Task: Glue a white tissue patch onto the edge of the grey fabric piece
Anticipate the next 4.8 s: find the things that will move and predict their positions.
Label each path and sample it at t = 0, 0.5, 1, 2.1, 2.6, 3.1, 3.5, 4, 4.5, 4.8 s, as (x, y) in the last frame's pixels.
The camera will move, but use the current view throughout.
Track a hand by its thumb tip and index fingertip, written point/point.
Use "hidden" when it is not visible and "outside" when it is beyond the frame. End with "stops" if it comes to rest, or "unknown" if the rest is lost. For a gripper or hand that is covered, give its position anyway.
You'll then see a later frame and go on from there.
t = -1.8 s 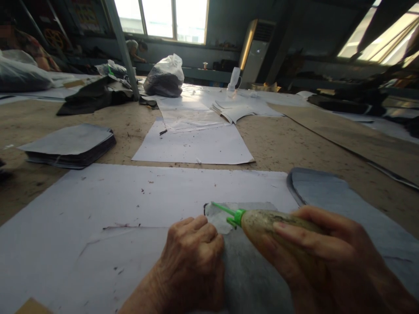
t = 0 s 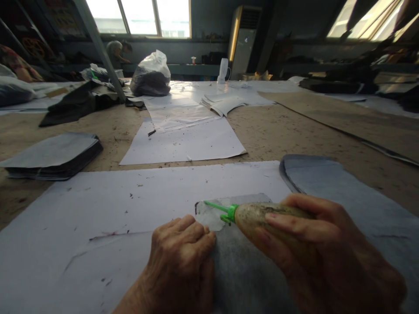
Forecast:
glue bottle with green nozzle: (275, 229) (279, 229) (272, 236) (277, 238) (288, 227) (292, 231) (285, 235) (277, 236) stops
right hand: (270, 236)/(278, 223) (266, 236)/(274, 222) (268, 243)/(274, 229) (274, 247)/(277, 227) (278, 240)/(280, 224) (293, 231)/(294, 218) (281, 240)/(285, 223) (271, 249)/(275, 232) (268, 246)/(272, 228) (271, 250)/(274, 232)

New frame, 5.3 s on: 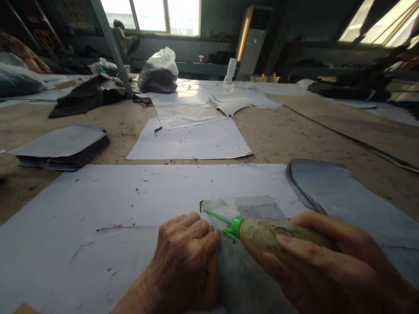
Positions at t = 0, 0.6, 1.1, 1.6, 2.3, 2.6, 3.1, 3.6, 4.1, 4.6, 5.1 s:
glue bottle with green nozzle: (284, 244) (270, 235) (270, 228) (271, 225) (271, 225) (276, 217) (292, 217) (309, 218) (314, 213) (317, 205) (321, 198)
left hand: (207, 253)/(219, 252) (209, 255)/(214, 256) (209, 255)/(220, 251) (209, 255)/(219, 253) (210, 254)/(219, 254) (207, 256)/(219, 251) (206, 254)/(223, 245) (205, 254)/(222, 246) (205, 253)/(221, 246) (199, 235)/(214, 221) (179, 214)/(185, 200)
right hand: (278, 253)/(286, 241) (267, 247)/(271, 234) (266, 237)/(271, 225) (263, 224)/(268, 211) (261, 228)/(266, 212) (265, 214)/(278, 202) (280, 215)/(293, 201) (287, 214)/(304, 198) (297, 204)/(315, 188) unknown

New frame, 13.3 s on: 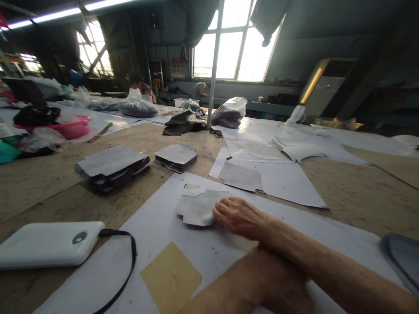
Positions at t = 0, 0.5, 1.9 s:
grey fabric piece with white tissue patch: (203, 208) (282, 266) (308, 288)
left hand: (303, 302)/(307, 278) outside (249, 294)/(259, 297)
right hand: (219, 213)/(220, 220) (348, 280)/(331, 291) outside

